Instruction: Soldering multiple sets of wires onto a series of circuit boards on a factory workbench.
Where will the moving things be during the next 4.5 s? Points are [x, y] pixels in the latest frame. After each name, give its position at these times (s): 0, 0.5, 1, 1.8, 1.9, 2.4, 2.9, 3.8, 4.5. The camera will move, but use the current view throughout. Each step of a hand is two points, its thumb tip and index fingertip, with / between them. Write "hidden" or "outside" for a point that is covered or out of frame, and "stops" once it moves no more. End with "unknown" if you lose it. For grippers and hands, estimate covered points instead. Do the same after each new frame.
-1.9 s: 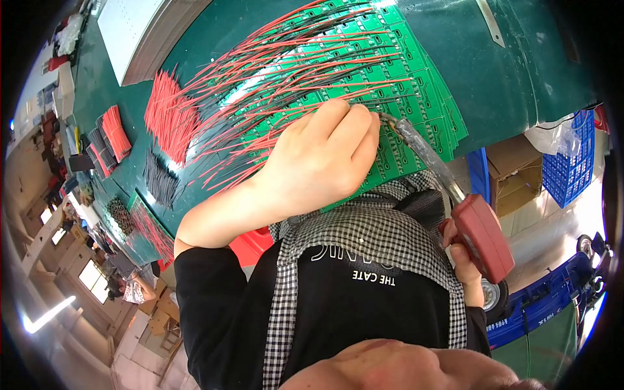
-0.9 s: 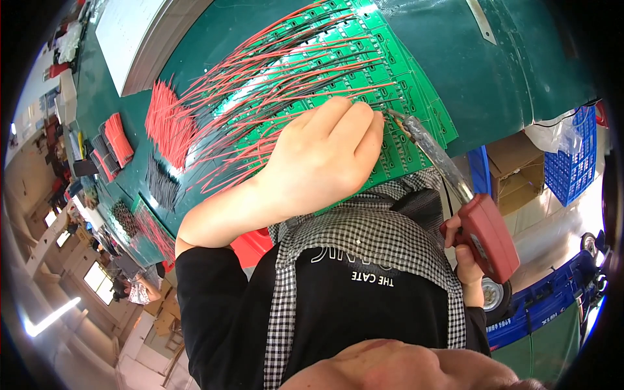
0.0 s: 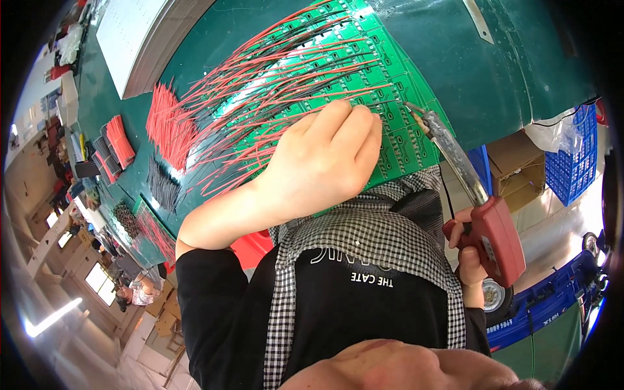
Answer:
red soldering gun: [488, 213] [485, 210] [478, 210] [501, 211] [506, 213] [498, 212] [498, 211] [496, 216] hidden
small bunch of black wires: hidden hidden hidden hidden hidden hidden [166, 153] [169, 146] [169, 137]
left hand: [350, 142]/[371, 118] [370, 136]/[388, 113] [370, 136]/[387, 115] [334, 131]/[345, 104] [280, 131]/[285, 111] [177, 115]/[175, 111] [167, 158]/[159, 149] [166, 152]/[164, 147] [168, 143]/[163, 137]
right hand: [466, 254]/[470, 199] [447, 239]/[461, 207] [446, 241]/[472, 203] [468, 251]/[480, 203] [475, 250]/[488, 211] [464, 253]/[481, 213] [463, 249]/[478, 213] [461, 249]/[480, 217] [386, 180]/[390, 134]

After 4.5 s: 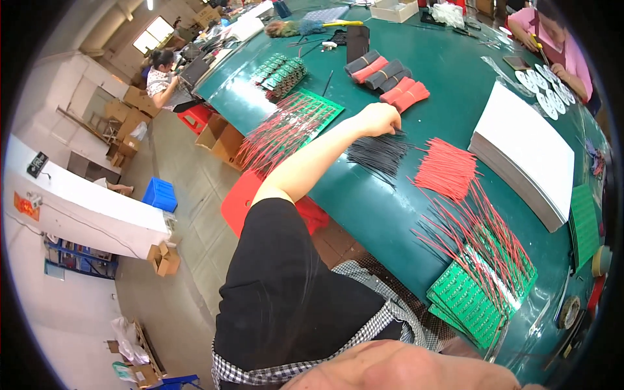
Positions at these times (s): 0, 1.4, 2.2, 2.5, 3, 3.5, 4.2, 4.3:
red soldering gun: hidden [474, 318] [458, 351] [460, 347] [439, 363] [435, 359] stops
small bunch of black wires: [398, 135] [432, 298] [437, 335] [434, 338] [434, 240] stops
left hand: [392, 133]/[396, 127] [452, 313]/[448, 318] [435, 343]/[441, 339] [432, 336]/[437, 337] [432, 259]/[451, 258] stops
right hand: [469, 326]/[482, 314] [459, 332]/[485, 321] [427, 341]/[446, 338] [435, 340]/[452, 337] [408, 363]/[425, 356] [405, 363]/[431, 354] stops

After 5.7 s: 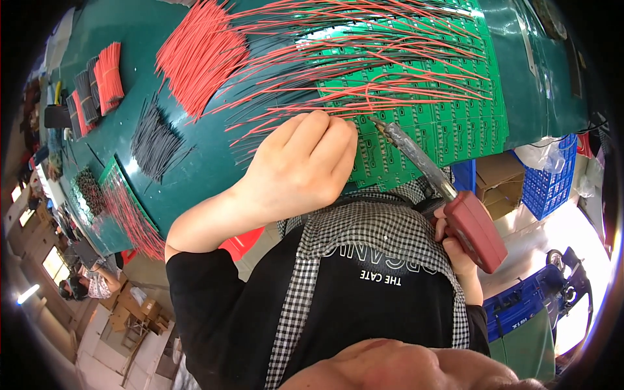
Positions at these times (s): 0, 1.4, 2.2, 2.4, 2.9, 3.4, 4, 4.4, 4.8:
red soldering gun: [461, 206] [464, 202] [462, 202] [460, 203] [475, 204] [466, 210] [464, 210] [480, 209] [475, 211]
small bunch of black wires: [288, 139] [300, 134] hidden hidden hidden hidden hidden hidden hidden
left hand: [328, 149]/[337, 131] [342, 139]/[361, 116] [349, 141]/[373, 114] [347, 140]/[371, 113] [353, 139]/[371, 116] [366, 143]/[389, 118] [365, 142]/[389, 117] [367, 145]/[391, 118] [380, 143]/[405, 117]
right hand: [429, 232]/[442, 207] [431, 232]/[449, 201] [433, 227]/[444, 206] [433, 232]/[450, 199] [441, 229]/[456, 195] [434, 233]/[446, 213] [438, 240]/[456, 205] [445, 231]/[456, 212] [444, 233]/[451, 219]

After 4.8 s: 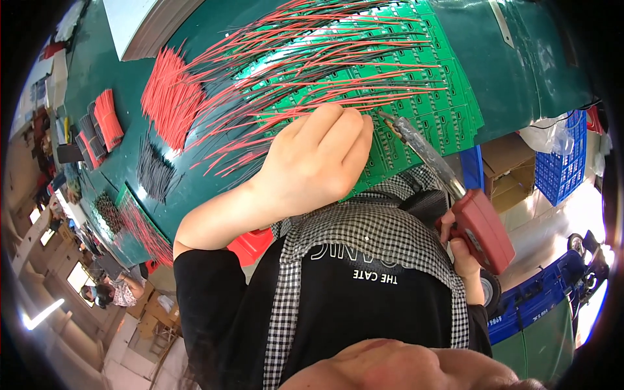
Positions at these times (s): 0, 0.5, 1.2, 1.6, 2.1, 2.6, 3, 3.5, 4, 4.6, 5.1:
red soldering gun: [470, 205] [463, 208] [480, 206] [476, 206] [468, 209] [472, 207] [465, 207] [477, 210] [486, 209] [470, 208] [471, 210]
left hand: [342, 148]/[362, 119] [341, 145]/[362, 117] [340, 145]/[360, 118] [353, 139]/[372, 114] [357, 138]/[377, 116] [351, 141]/[370, 116] [349, 143]/[369, 119] [348, 147]/[370, 121] [363, 141]/[381, 116] stops
right hand: [437, 229]/[443, 215] [437, 237]/[455, 205] [445, 232]/[452, 216] [443, 229]/[448, 216] [436, 234]/[447, 214] [439, 231]/[446, 213] [435, 233]/[446, 210] [441, 232]/[451, 211] [460, 250]/[466, 197] [438, 233]/[451, 210] [438, 241]/[464, 202]

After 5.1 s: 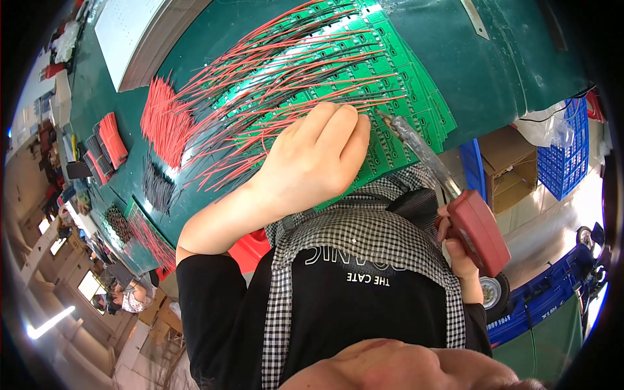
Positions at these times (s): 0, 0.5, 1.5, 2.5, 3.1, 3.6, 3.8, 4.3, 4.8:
red soldering gun: [464, 206] [478, 206] [480, 201] [481, 183] [503, 196] [508, 205] [513, 208] [507, 167] [515, 174]
left hand: [343, 143]/[359, 118] [347, 141]/[361, 119] [358, 130]/[371, 111] [166, 173]/[162, 171] [159, 164]/[157, 162] [153, 157]/[150, 155] [155, 157]/[154, 156] [129, 166]/[130, 157] [326, 100]/[322, 95]
right hand: [431, 237]/[456, 198] [451, 244]/[456, 196] [444, 241]/[458, 195] [455, 215]/[465, 185] [472, 236]/[519, 200] [476, 237]/[519, 209] [480, 240]/[516, 212] [482, 208]/[512, 171] [493, 206]/[507, 177]

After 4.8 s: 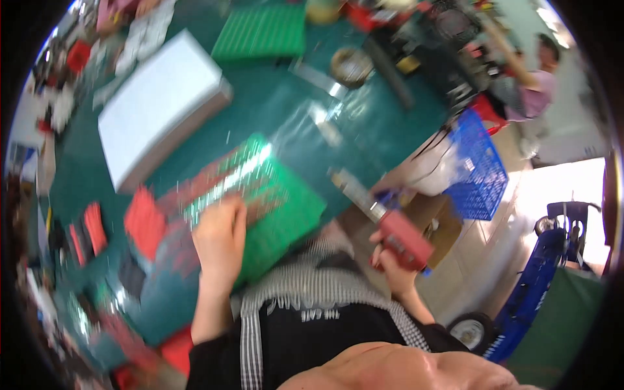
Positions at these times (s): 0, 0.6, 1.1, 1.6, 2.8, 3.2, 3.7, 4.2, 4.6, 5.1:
red soldering gun: [389, 222] [388, 235] [380, 240] [379, 244] [398, 184] [379, 234] [376, 236] [400, 222] [411, 218] [397, 226]
left hand: [242, 207]/[239, 204] [293, 208]/[290, 204] [287, 207]/[286, 202] [287, 208]/[285, 204] [290, 204]/[287, 203] [292, 203]/[288, 201] [292, 204]/[289, 203] [293, 201]/[290, 201] [160, 217]/[156, 213] [159, 220]/[155, 212]
right hand: [379, 251]/[384, 227] [381, 264]/[378, 238] [369, 272]/[372, 238] [367, 275]/[374, 243] [385, 218]/[394, 185] [369, 268]/[370, 242] [371, 264]/[368, 242] [391, 255]/[392, 230] [400, 250]/[403, 230] [384, 259]/[390, 238]

